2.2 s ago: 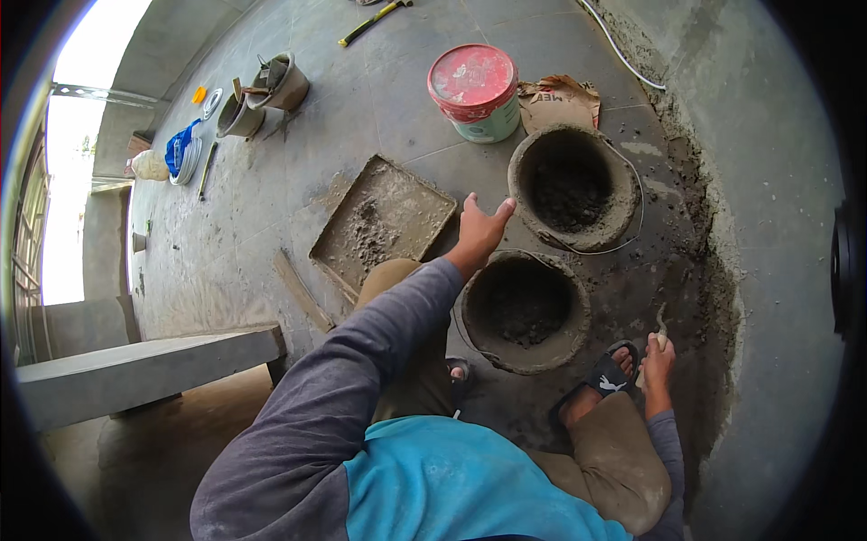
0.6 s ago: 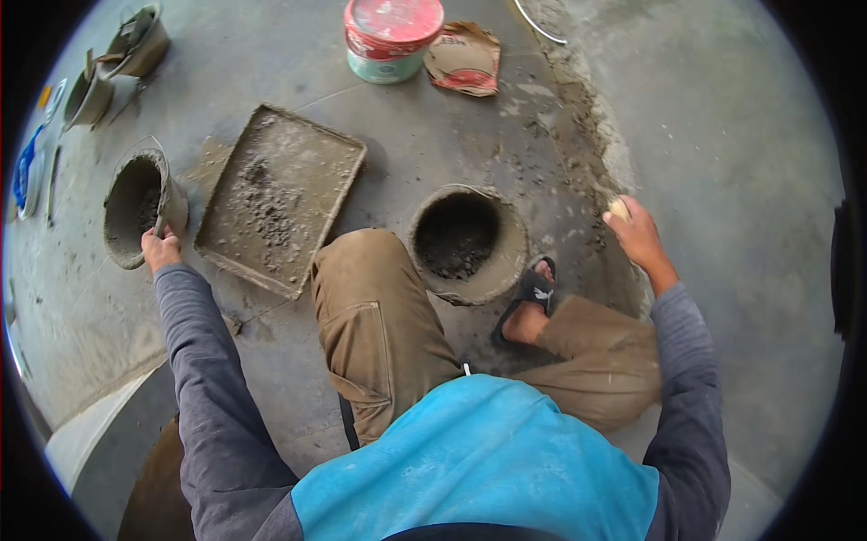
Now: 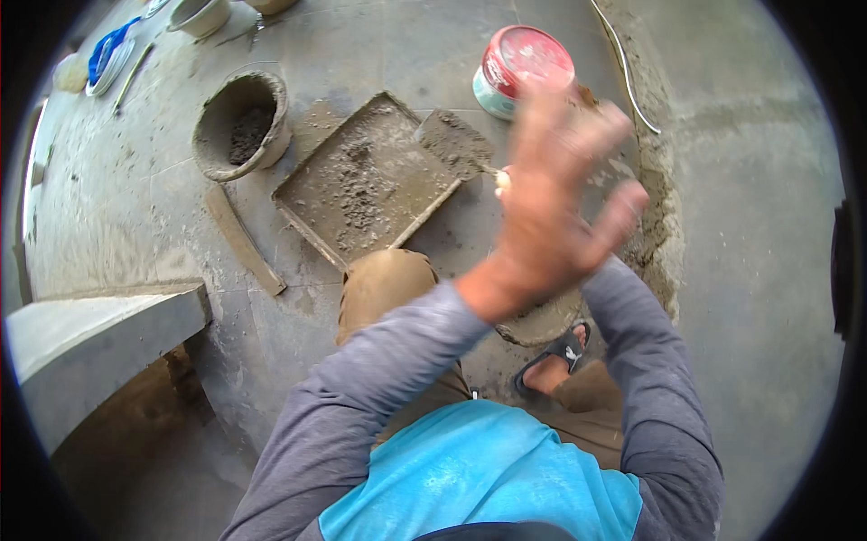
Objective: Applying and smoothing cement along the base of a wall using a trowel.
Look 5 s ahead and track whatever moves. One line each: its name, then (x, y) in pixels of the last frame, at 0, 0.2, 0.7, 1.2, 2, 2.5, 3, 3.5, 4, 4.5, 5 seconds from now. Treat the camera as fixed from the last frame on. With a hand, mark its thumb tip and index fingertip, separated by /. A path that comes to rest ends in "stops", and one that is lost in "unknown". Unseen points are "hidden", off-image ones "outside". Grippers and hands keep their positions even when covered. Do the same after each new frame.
cement-coated bucket: (539, 322) (539, 322) (539, 322) (539, 322) (539, 322) (539, 322) (539, 322) (539, 322) (543, 295) (545, 278) (539, 286)
wooden-handled trowel: (470, 156) (434, 154) (409, 187) (484, 192) (476, 155) (404, 174) (450, 177) (567, 274) (536, 316) (567, 270) (508, 314)
left hand: (630, 198)/(622, 127) (619, 242)/(621, 211) (624, 225)/(620, 204) (378, 80)/(354, 66) (626, 196)/(628, 180) (579, 181)/(572, 167) (350, 99)/(337, 86) (476, 196)/(477, 219) (509, 228)/(499, 244) (501, 213)/(491, 232) (495, 221)/(483, 238)
right hand: (503, 190)/(512, 175) (463, 181)/(470, 166) (439, 201)/(439, 186) (535, 227)/(530, 199) (514, 187)/(516, 161) (436, 187)/(437, 169) (493, 202)/(490, 178) (597, 316)/(603, 294) (541, 333)/(547, 327) (576, 306)/(577, 293) (510, 323)/(499, 318)

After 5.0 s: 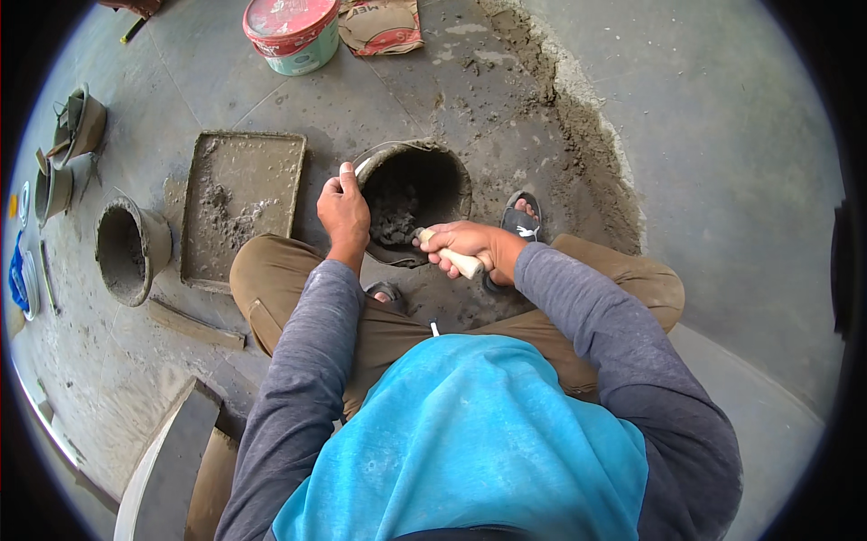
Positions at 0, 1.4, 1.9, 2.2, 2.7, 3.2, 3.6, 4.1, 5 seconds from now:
cement-coated bucket: (412, 202) (417, 196) (409, 191) (412, 190) (369, 214) (355, 244) (359, 245) (368, 215) (422, 204)
wooden-handled trowel: (421, 238) (466, 175) (431, 226) (453, 212) (442, 131) (258, 139) (262, 183) (339, 148) (454, 243)
left hand: (347, 166)/(355, 186) (357, 154)/(363, 174) (351, 155)/(359, 174) (362, 151)/(370, 170) (325, 188)/(335, 204) (351, 223)/(355, 229) (347, 217)/(351, 223) (310, 200)/(333, 204) (390, 173)/(401, 194)
right hand: (426, 247)/(418, 246) (482, 215)/(481, 202) (451, 222)/(427, 236) (454, 210)/(457, 226) (502, 149)/(496, 127) (283, 141)/(287, 127) (287, 167)/(289, 155) (402, 158)/(394, 133) (461, 252)/(463, 244)

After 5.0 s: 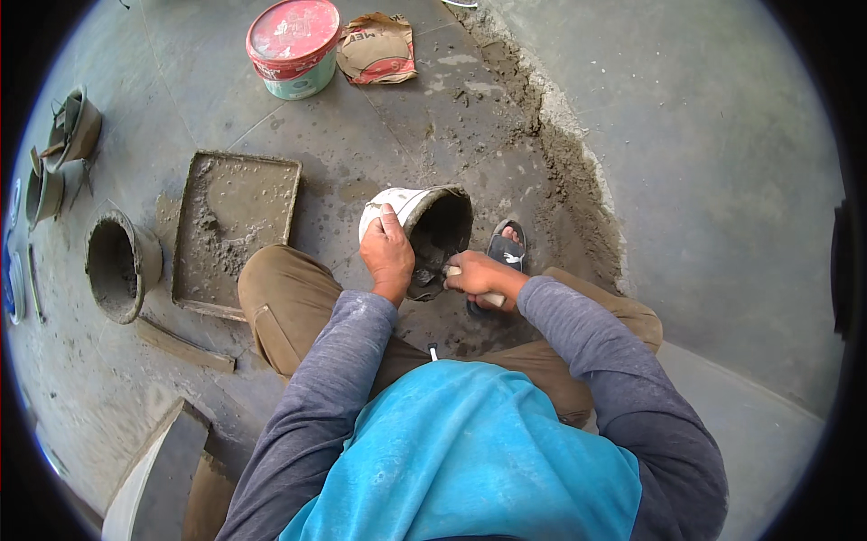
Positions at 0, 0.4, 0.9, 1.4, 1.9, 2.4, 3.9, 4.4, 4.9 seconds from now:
cement-coated bucket: (421, 238) (411, 222) (412, 218) (403, 213) stops
wooden-handled trowel: (444, 272) (450, 266) (443, 237) (447, 230) (449, 224) (447, 229) stops
left hand: (385, 205)/(395, 225) (342, 197)/(365, 205) (359, 196)/(366, 212) (340, 200)/(342, 218) (335, 204)/(340, 219) (331, 215)/(339, 225) (335, 209)/(341, 216) stops
right hand: (451, 281)/(452, 273) (459, 259)/(444, 278) (462, 254)/(465, 250) (470, 258)/(466, 227) (483, 216)/(488, 208) (483, 215)/(491, 205) (461, 234)/(468, 222) stops

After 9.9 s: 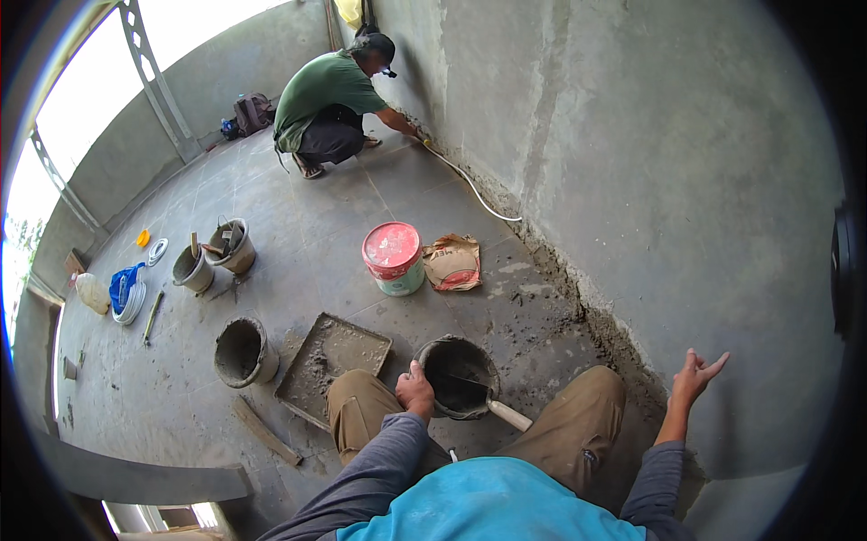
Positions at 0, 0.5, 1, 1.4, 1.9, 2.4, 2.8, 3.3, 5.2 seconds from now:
cement-coated bucket: (457, 377) (462, 375) (463, 371) (465, 371) (463, 376) (466, 378) (457, 377) (448, 377) (476, 376)
wooden-handled trowel: (490, 403) (490, 403) (490, 403) (505, 400) (493, 394) (494, 384) (479, 385) (483, 389) (498, 404)
left hand: (415, 359)/(417, 379) (431, 353)/(433, 368) (432, 350)/(436, 365) (433, 348)/(439, 363) (429, 353)/(433, 367) (431, 358)/(431, 377) (414, 359)/(413, 378) (401, 358)/(402, 372) (424, 355)/(427, 371)
right hand: (696, 351)/(726, 354) (472, 384)/(486, 382) (505, 380)/(512, 370) (527, 414)/(530, 399) (498, 406)/(503, 391) (516, 405)/(515, 388) (499, 400)/(500, 399) (494, 398)/(497, 396) unknown

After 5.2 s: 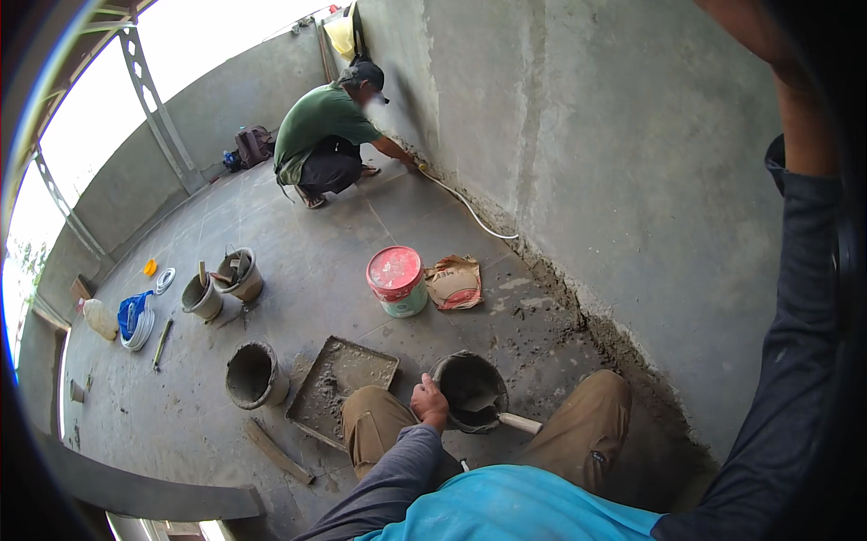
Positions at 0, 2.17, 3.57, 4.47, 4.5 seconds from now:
wooden-handled trowel: (499, 414) (499, 414) (499, 414) (509, 396) (514, 392)
left hand: (416, 378)/(421, 394) (416, 379)/(422, 392) (430, 383)/(414, 403) (433, 404)/(428, 407) (438, 399)/(432, 402)

